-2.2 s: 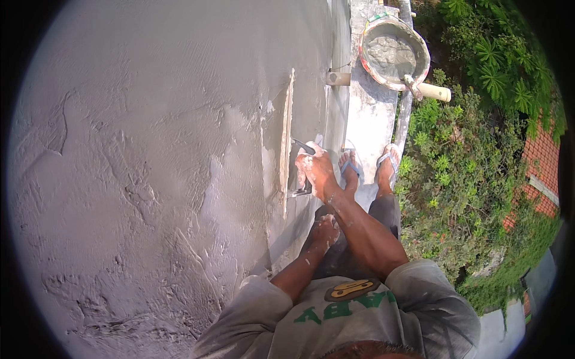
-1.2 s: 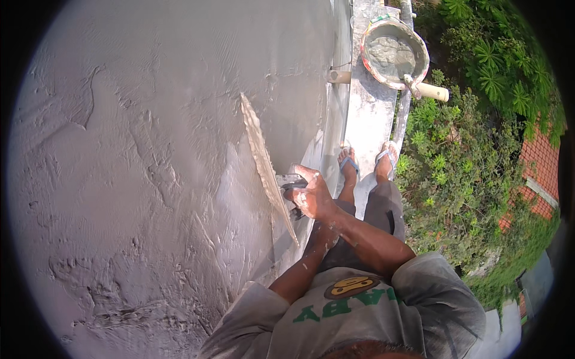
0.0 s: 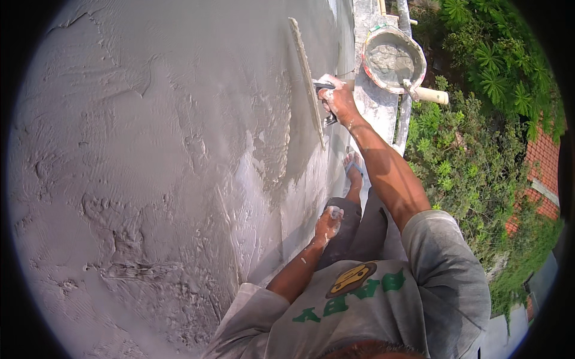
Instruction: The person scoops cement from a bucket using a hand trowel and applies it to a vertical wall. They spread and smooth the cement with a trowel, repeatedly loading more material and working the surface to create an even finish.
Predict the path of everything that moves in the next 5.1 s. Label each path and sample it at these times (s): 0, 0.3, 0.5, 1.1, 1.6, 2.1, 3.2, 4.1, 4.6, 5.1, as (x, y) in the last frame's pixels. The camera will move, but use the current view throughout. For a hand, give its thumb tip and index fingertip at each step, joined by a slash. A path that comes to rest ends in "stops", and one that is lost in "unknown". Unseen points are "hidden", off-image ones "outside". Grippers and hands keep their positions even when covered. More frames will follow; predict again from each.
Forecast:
rectangular plastering trowel: (307, 83) (299, 117) (261, 216) (234, 161) (325, 110) (263, 161) (159, 113) (271, 94) (230, 180) (189, 86)
left hand: (340, 211)/(336, 211) (344, 218)/(339, 217) (336, 224)/(334, 221) (340, 215)/(337, 211) (331, 219)/(328, 218) (335, 220)/(332, 216) (329, 186)/(326, 181) (312, 222)/(319, 214) (322, 190)/(324, 185) (318, 190)/(319, 185)
right hand: (318, 94)/(318, 92) (312, 133)/(312, 127) (284, 227)/(286, 218) (258, 193)/(261, 181) (328, 120)/(327, 120) (278, 182)/(280, 180) (180, 91)/(177, 96) (275, 105)/(266, 106) (248, 211)/(224, 200) (202, 67)/(199, 72)

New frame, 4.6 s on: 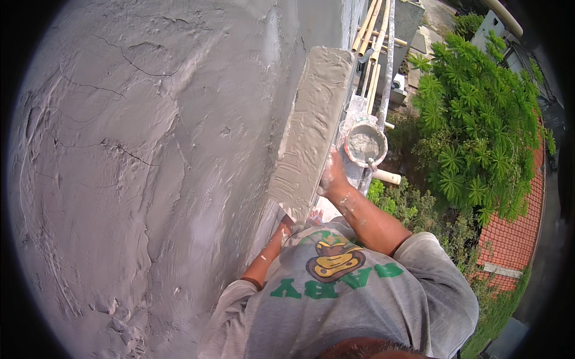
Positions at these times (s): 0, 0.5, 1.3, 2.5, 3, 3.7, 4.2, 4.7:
rectangular plastering trowel: (312, 133) (297, 99) (317, 98) (382, 151) (354, 188) (338, 208) (341, 215) (337, 213)
small wooden-handled hand trowel: (371, 163) (371, 163) (371, 163) (371, 163) (371, 163) (371, 163) (374, 156) (375, 139)
left hand: (302, 215)/(303, 214) (304, 206)/(304, 206) (297, 217)/(297, 217) (327, 196)/(326, 198) (341, 196)/(348, 211) (327, 198)/(333, 199) stops
right hand: (310, 150)/(301, 142) (308, 95)/(305, 96) (322, 109)/(320, 107) (393, 151)/(378, 141) (358, 190)/(346, 189) (382, 193)/(384, 196) (376, 166)/(381, 167) (383, 149)/(384, 145)

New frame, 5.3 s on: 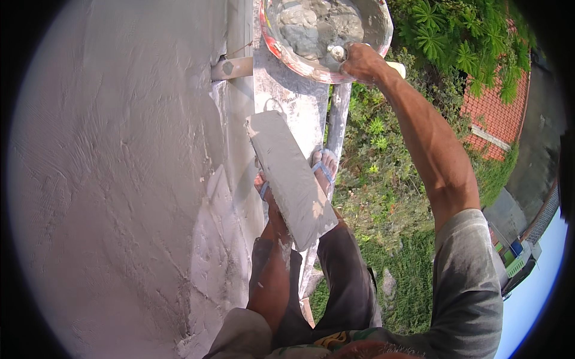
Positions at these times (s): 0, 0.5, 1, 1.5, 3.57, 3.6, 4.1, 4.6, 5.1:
rectangular plastering trowel: (290, 181) (255, 142) (261, 108) (298, 67) (317, 130) (317, 130) (311, 152) (335, 183) (277, 187)
small wooden-handled hand trowel: (336, 53) (338, 64) (357, 67) (380, 111) (359, 76) (359, 76) (359, 76) (359, 76) hidden
left hand: (266, 184)/(276, 172) (270, 165)/(259, 148) (273, 130)/(261, 114) (299, 92)/(304, 82) (302, 142)/(297, 122) (305, 142)/(299, 123) (313, 176)/(305, 154) (316, 189)/(307, 161) (284, 297)/(273, 288)
right hand: (346, 66)/(352, 66) (344, 86)/(347, 83) (356, 95)/(353, 81) (363, 156)/(379, 135) (344, 171)/(331, 163) (342, 173)/(329, 166) (338, 190)/(328, 182) (332, 203)/(322, 194) (289, 206)/(288, 196)

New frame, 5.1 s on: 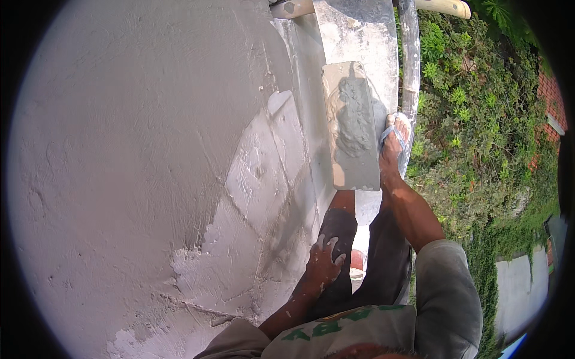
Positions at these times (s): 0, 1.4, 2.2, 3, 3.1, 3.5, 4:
rectangular plastering trowel: (352, 126) (270, 175) (274, 120) (200, 291) (260, 204) (322, 144) (281, 151)
left hand: (342, 252)/(333, 239) (338, 243)/(331, 235) (340, 241)/(331, 233) (342, 234)/(332, 226) (342, 236)/(333, 228) (341, 243)/(333, 235) (341, 248)/(332, 236)
right hand: (364, 147)/(364, 137) (297, 191)/(298, 179) (288, 131)/(291, 119) (249, 280)/(242, 255) (281, 228)/(278, 206) (335, 146)/(337, 138) (291, 164)/(295, 161)

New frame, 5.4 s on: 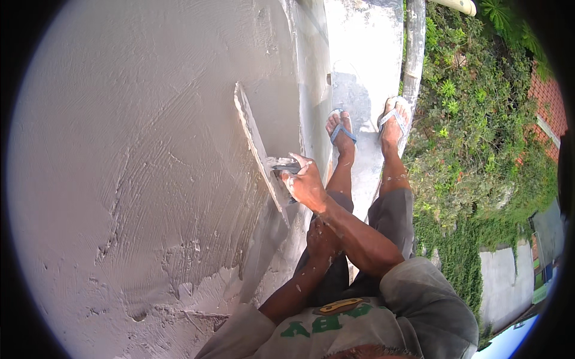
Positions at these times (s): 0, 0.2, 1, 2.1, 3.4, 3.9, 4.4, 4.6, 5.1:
rectangular plastering trowel: (261, 154) (209, 231) (274, 102) (283, 104) (208, 87) (295, 125) (269, 58) (232, 104) (273, 115)
right hand: (282, 173)/(284, 164) (260, 238)/(259, 217) (279, 112)/(284, 117) (292, 125)/(294, 130) (256, 112)/(264, 100) (305, 125)/(298, 127) (283, 62)/(283, 63) (267, 131)/(267, 112) (286, 151)/(281, 129)

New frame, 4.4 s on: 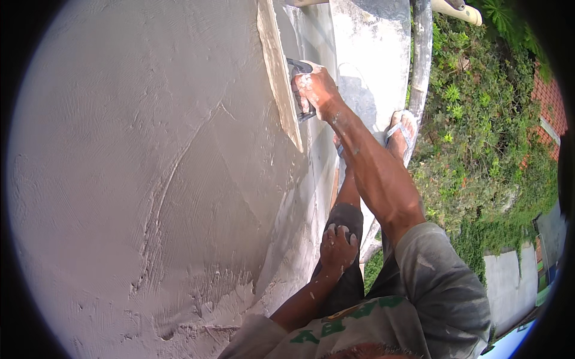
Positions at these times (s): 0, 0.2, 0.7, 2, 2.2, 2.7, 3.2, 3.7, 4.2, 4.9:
rectangular plastering trowel: (280, 76) (245, 125) (286, 136) (288, 52) (255, 85) (236, 152) (212, 123) (294, 140) (246, 48) (301, 161)
right hand: (294, 81)/(295, 81) (279, 152)/(280, 133) (298, 172)/(293, 150) (299, 52)/(296, 58) (279, 102)/(278, 87) (275, 199)/(266, 166) (264, 157)/(269, 142) (304, 141)/(304, 143) (268, 48)/(270, 49) (311, 200)/(301, 186)

